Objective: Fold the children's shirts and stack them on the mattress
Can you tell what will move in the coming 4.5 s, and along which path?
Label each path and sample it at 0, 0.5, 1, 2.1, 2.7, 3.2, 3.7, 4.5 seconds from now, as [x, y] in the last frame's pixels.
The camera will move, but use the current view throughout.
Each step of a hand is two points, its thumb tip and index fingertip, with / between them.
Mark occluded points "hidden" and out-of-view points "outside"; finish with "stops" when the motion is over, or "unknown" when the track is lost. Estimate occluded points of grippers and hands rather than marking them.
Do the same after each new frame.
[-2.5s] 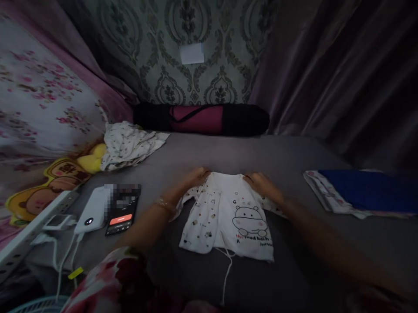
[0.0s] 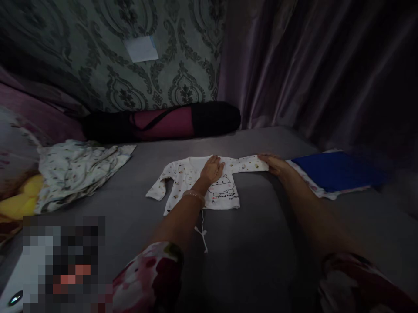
right hand: [256, 157]/[253, 156] [262, 161]/[260, 159] [256, 161]/[255, 159] [259, 170]/[263, 163] [241, 170]/[250, 164] [247, 169]/[262, 165] [218, 163]/[219, 157] [174, 166]/[174, 163]

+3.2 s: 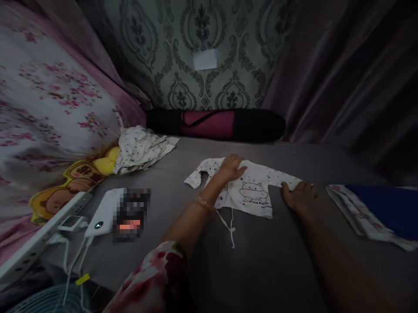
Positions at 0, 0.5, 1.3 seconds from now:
left hand: [244, 168]/[242, 159] [195, 175]/[189, 174] [179, 159]/[180, 159]
right hand: [285, 183]/[303, 182] [254, 168]/[256, 164] [211, 162]/[210, 160]

